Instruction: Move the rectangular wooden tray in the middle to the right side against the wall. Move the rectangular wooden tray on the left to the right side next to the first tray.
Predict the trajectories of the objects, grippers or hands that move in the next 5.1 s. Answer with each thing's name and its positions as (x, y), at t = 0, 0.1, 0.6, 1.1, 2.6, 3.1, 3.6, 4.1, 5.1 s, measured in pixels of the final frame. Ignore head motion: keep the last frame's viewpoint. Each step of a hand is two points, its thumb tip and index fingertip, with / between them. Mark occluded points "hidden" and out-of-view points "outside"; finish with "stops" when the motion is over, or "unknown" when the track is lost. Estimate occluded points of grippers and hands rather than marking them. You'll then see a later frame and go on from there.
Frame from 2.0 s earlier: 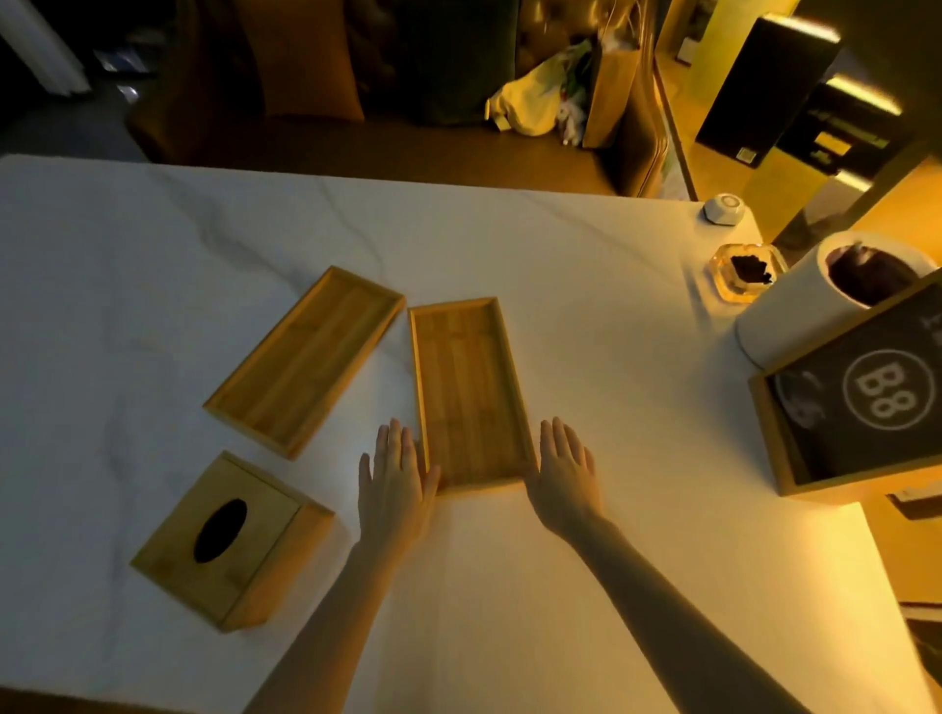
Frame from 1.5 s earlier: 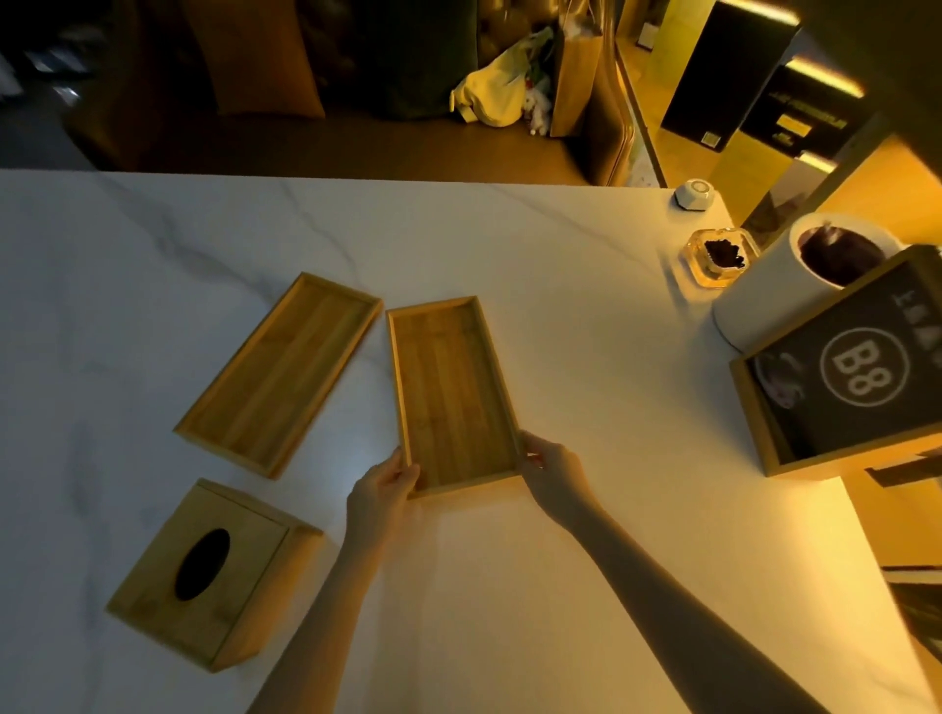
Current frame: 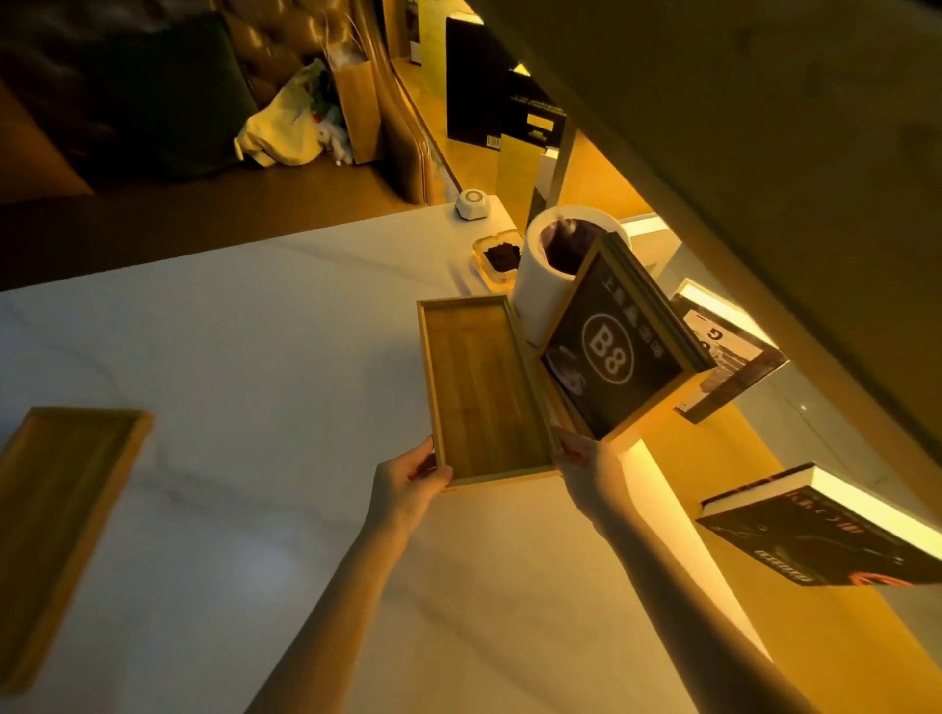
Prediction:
rectangular wooden tray: (52, 530) (52, 530) (52, 530) (52, 530) (52, 530) (52, 530) (52, 530) (52, 530) (80, 529)
left hand: (450, 465)/(445, 435) (451, 466)/(443, 435) (455, 471)/(450, 444) (460, 478)/(450, 456) (492, 502)/(470, 453) (486, 493)/(468, 450) (358, 467)/(354, 479) outside outside
right hand: (555, 439)/(556, 420) (556, 444)/(552, 424) (556, 449)/(550, 436) (556, 455)/(555, 443) (548, 500)/(565, 457) (547, 492)/(566, 456) (422, 458)/(435, 458) (123, 523)/(141, 493) outside/(46, 582)

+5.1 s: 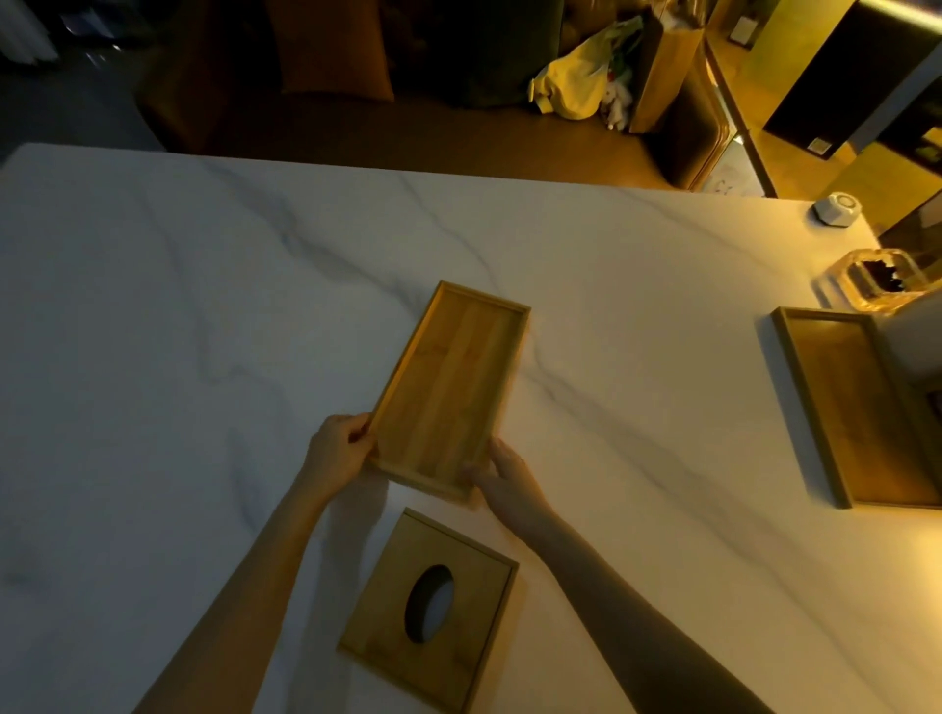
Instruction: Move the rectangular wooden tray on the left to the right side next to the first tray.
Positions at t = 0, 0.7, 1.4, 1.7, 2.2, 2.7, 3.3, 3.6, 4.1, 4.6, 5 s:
rectangular wooden tray: (450, 389) (546, 367) (730, 375) (735, 384) (729, 388) (729, 393) (731, 394) (742, 394) (748, 397) (746, 397) (754, 399)
left hand: (372, 434)/(386, 422) (496, 441)/(500, 408) (712, 453)/(716, 421) (724, 454)/(709, 425) (713, 455)/(697, 426) (712, 460)/(687, 430) (711, 469)/(683, 436) (734, 509)/(712, 460) (770, 520)/(720, 464) (750, 522)/(719, 467) (756, 528)/(734, 474)
right hand: (460, 458)/(474, 424) (615, 472)/(614, 409) (825, 488)/(813, 427) (836, 484)/(823, 428) (828, 482)/(815, 430) (823, 476)/(806, 456) (832, 482)/(815, 463) (815, 515)/(818, 471) (805, 534)/(821, 482) (811, 536)/(825, 483) (820, 537)/(836, 486)

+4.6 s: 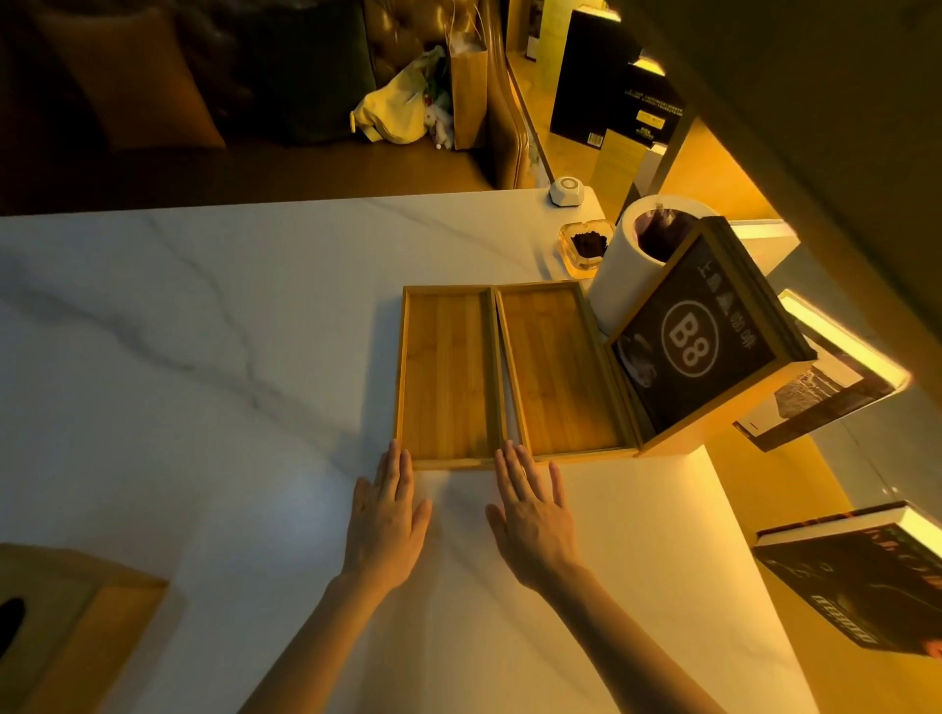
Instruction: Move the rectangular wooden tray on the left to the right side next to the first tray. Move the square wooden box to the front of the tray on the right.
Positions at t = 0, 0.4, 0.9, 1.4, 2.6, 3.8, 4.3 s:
square wooden tissue box: (44, 633) (44, 633) (44, 633) (44, 633) (53, 626) (416, 505) (598, 522)
left hand: (430, 495)/(404, 446) (439, 500)/(416, 451) (443, 501)/(420, 452) (417, 489)/(413, 454) outside (343, 513)/(338, 527) (546, 520)/(526, 523)
right hand: (481, 498)/(497, 444) (493, 497)/(509, 446) (497, 499)/(515, 448) (491, 465)/(499, 452) (37, 650)/(142, 559) (460, 517)/(480, 480) (659, 536)/(673, 500)

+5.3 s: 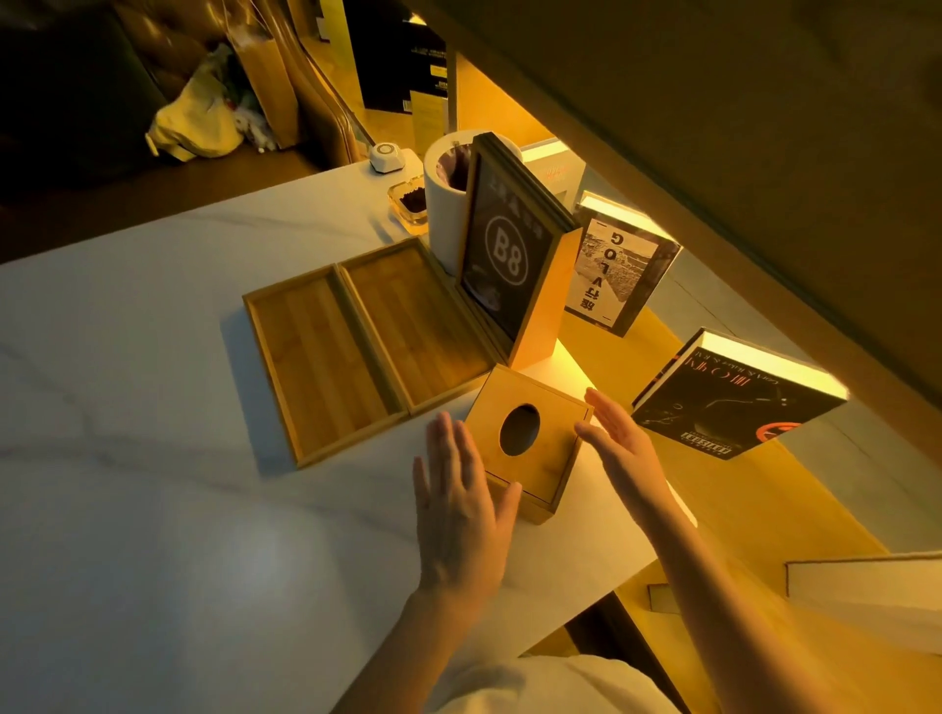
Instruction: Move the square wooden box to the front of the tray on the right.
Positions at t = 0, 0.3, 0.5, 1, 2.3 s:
square wooden tissue box: (521, 439) (522, 441) (526, 440) (530, 436) (565, 389)
left hand: (520, 477)/(456, 420) (535, 502)/(481, 434) (526, 490)/(481, 423) (506, 463)/(485, 399) (557, 427)/(528, 366)
right hand: (570, 417)/(586, 382) (564, 432)/(590, 386) (567, 445)/(597, 400) (559, 456)/(606, 424) (562, 447)/(584, 394)

